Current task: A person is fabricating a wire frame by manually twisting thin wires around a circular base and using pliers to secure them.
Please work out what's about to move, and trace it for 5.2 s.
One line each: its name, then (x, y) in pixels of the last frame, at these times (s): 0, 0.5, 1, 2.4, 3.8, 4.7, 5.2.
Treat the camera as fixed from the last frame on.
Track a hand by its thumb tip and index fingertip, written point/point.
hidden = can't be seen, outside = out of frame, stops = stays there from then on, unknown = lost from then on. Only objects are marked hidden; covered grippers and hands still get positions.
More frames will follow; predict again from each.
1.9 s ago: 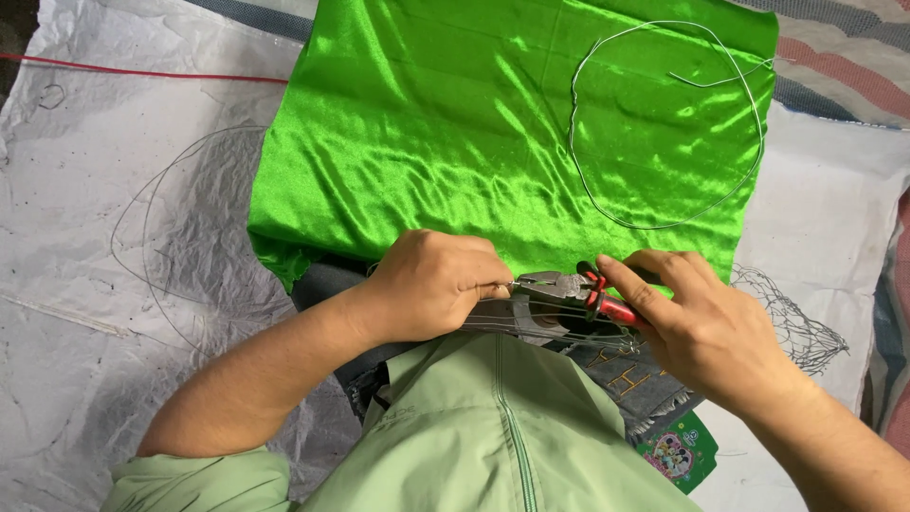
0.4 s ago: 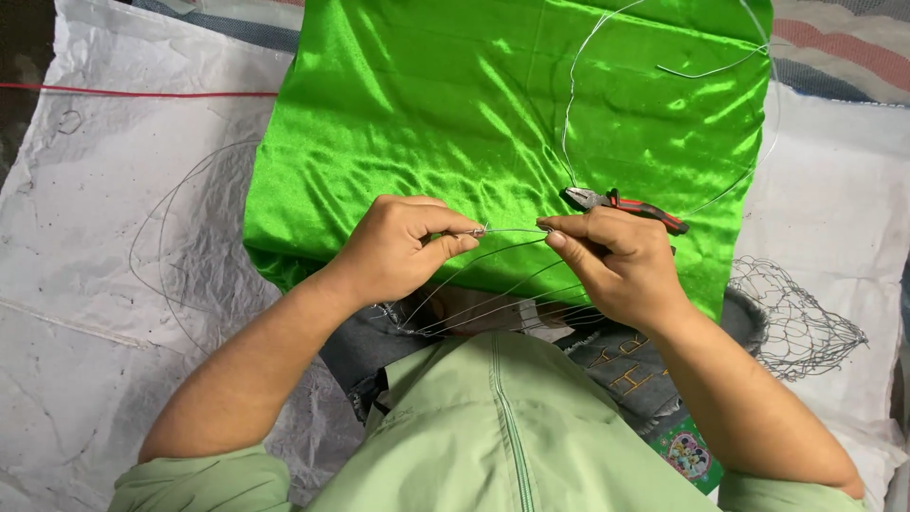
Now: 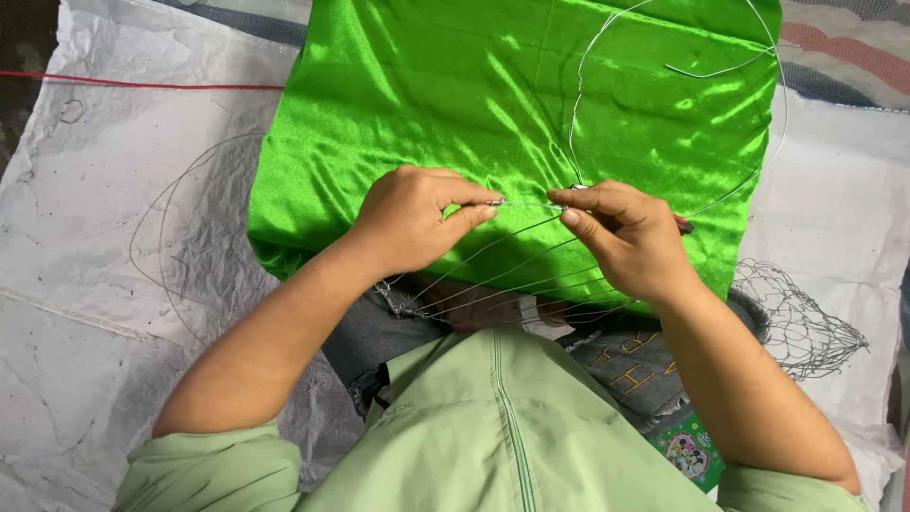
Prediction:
round wire frame with parallel cross wires: (500, 273) (494, 177) (465, 233) (446, 240) (447, 240) (445, 268) (447, 263)
left hand: (485, 211)/(492, 201) (389, 125)/(384, 101) (359, 177)/(366, 174) (461, 124)/(470, 119) (506, 163)/(506, 116) (512, 200)/(507, 167) (519, 212)/(521, 153)
right hand: (565, 214)/(553, 200) (651, 107)/(630, 96) (562, 148)/(557, 131) (544, 173)/(536, 161) (555, 164)/(544, 170) (553, 235)/(547, 244) (560, 239)/(553, 246)

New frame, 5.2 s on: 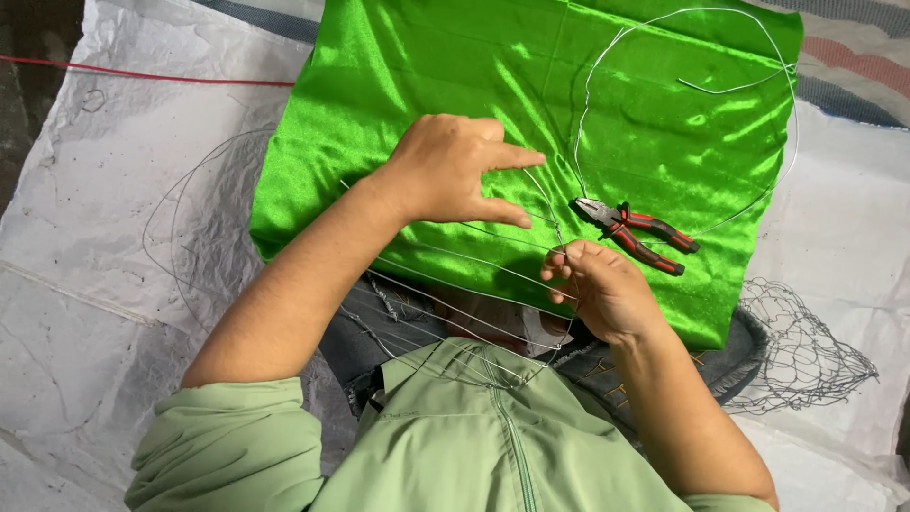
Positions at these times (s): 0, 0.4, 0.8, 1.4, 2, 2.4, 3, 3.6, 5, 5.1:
round wire frame with parallel cross wires: (455, 270) (448, 259) (446, 258) (452, 259) (461, 250) (460, 256) (457, 261) (443, 258) (446, 250) (432, 254)
left hand: (530, 224)/(534, 164) (403, 182)/(423, 147) (420, 169)/(413, 134) (376, 164)/(378, 141) (377, 162)/(371, 133) (361, 167)/(364, 166) (374, 167)/(370, 176) (337, 158)/(347, 176) (430, 148)/(418, 91) (532, 184)/(552, 146)
right hand: (570, 252)/(563, 259) (578, 229)/(568, 233) (561, 204)/(564, 187) (576, 212)/(574, 212) (598, 205)/(593, 211) (598, 211)/(590, 215) (591, 218)/(584, 222) (557, 306)/(557, 312) (568, 232)/(561, 225) (561, 235)/(551, 232)

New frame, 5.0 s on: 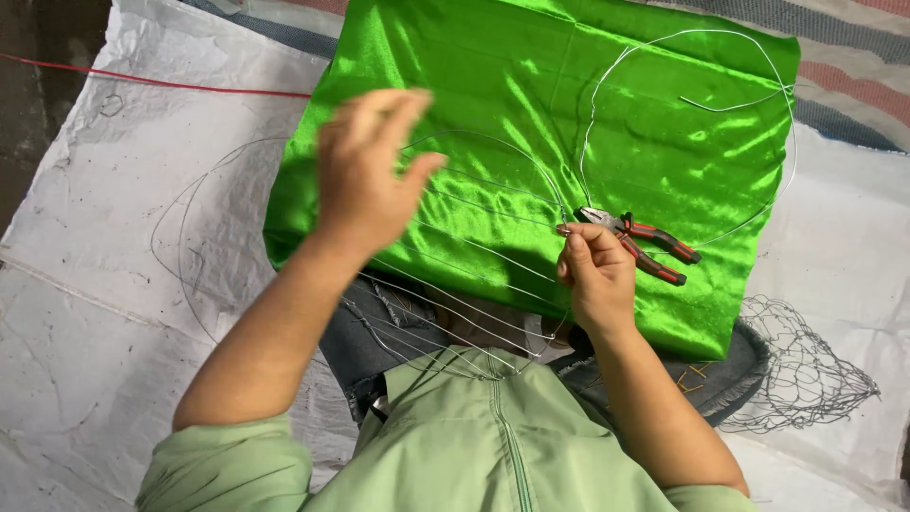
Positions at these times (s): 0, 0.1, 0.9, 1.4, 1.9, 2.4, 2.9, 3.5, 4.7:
round wire frame with parallel cross wires: (452, 256) (438, 260) (430, 261) (440, 263) (448, 268) (453, 271) (448, 279) (452, 282) (461, 273)
left hand: (438, 157)/(427, 102) (537, 192)/(557, 154) (539, 196)/(527, 202) (506, 181)/(532, 170) (424, 156)/(453, 148) (397, 193)/(403, 174) (397, 191)/(399, 163) (421, 192)/(414, 172) (417, 192)/(408, 176)
right hand: (574, 239)/(566, 232) (566, 241)/(556, 238) (553, 256)/(547, 262) (559, 251)/(555, 251) (559, 222)/(568, 179) (558, 221)/(560, 186) (436, 187)/(425, 160) (454, 175)/(447, 173) (591, 249)/(587, 271)

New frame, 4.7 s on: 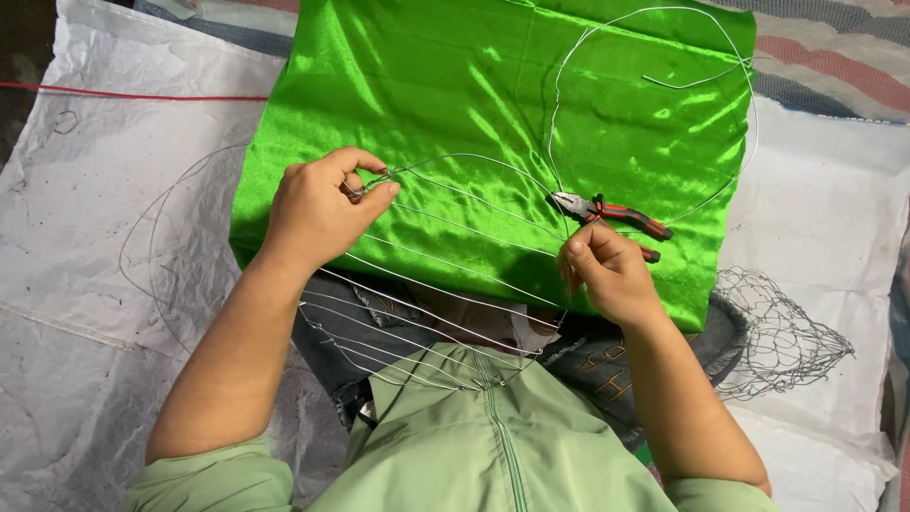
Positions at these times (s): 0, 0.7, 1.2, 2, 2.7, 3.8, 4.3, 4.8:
round wire frame with parallel cross wires: (438, 270) (436, 273) (430, 274) (426, 278) (426, 277) (445, 150) (467, 169) (464, 183)
left hand: (387, 190)/(378, 175) (544, 245)/(532, 257) (540, 257)/(519, 261) (531, 257)/(520, 255) (527, 251)/(527, 248) (290, 229)/(324, 215) (280, 201)/(321, 189) (344, 154)/(331, 144)
right hand: (566, 239)/(564, 260) (557, 290)/(550, 296) (550, 293)/(551, 300) (554, 281)/(542, 285) (550, 284)/(541, 282) (591, 211)/(582, 204) (655, 211)/(644, 170) (582, 201)/(579, 194)

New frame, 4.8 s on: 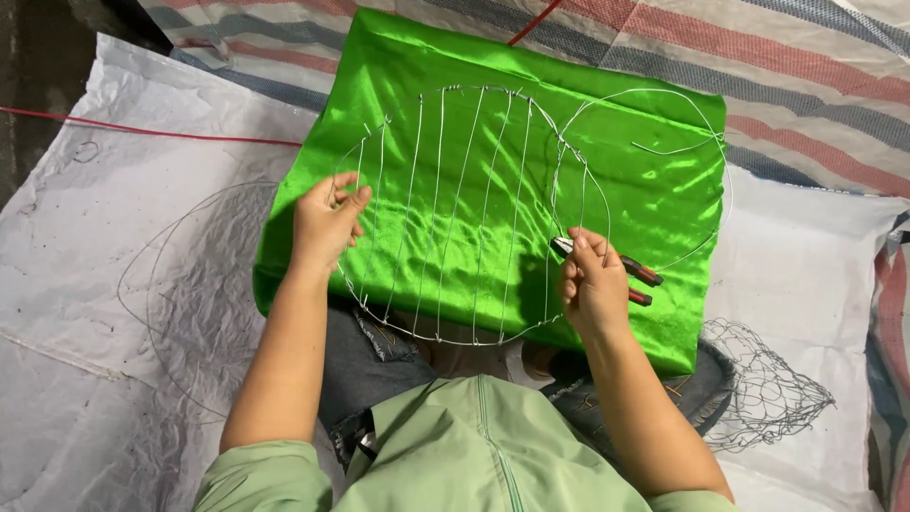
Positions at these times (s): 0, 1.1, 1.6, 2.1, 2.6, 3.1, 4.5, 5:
round wire frame with parallel cross wires: (473, 216) (458, 212) (462, 210) (463, 210) (465, 209) (463, 211) (462, 219) (450, 189)
left hand: (367, 185)/(353, 176) (462, 318)/(469, 319) (514, 311)/(526, 302) (509, 314)/(502, 320) (506, 314)/(491, 330) (510, 314)/(503, 318) (437, 341)/(428, 330) (431, 317)/(426, 292)
right hand: (579, 236)/(576, 231) (519, 312)/(513, 308) (515, 312)/(507, 321) (518, 313)/(509, 325) (520, 316)/(511, 326) (519, 316)/(511, 324) (582, 200)/(582, 192) (580, 227)/(584, 211)

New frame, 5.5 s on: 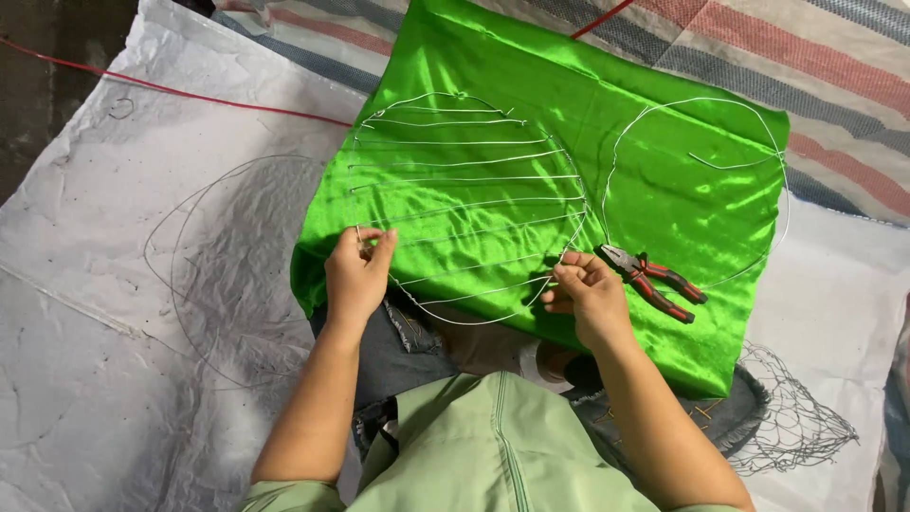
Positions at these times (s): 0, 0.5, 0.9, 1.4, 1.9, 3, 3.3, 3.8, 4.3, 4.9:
round wire frame with parallel cross wires: (468, 208) (497, 172) (498, 171) (506, 171) (505, 170) (515, 168) (501, 180) stops
left hand: (396, 232)/(382, 236) (404, 233)/(383, 217) (403, 203)/(389, 188) (396, 122)/(406, 122) (394, 128)/(404, 131) (399, 127)/(412, 129) (398, 120)/(412, 119) (428, 257)/(427, 261) (434, 266)/(438, 281) (424, 257)/(431, 266)
right hand: (560, 266)/(568, 260) (617, 206)/(630, 194) (618, 117)/(612, 120) (627, 120)/(623, 127) (603, 123)/(614, 112) (457, 162)/(449, 158) (441, 242)/(435, 230) (422, 237)/(420, 233) (416, 225)/(416, 235) (412, 220)/(409, 219)

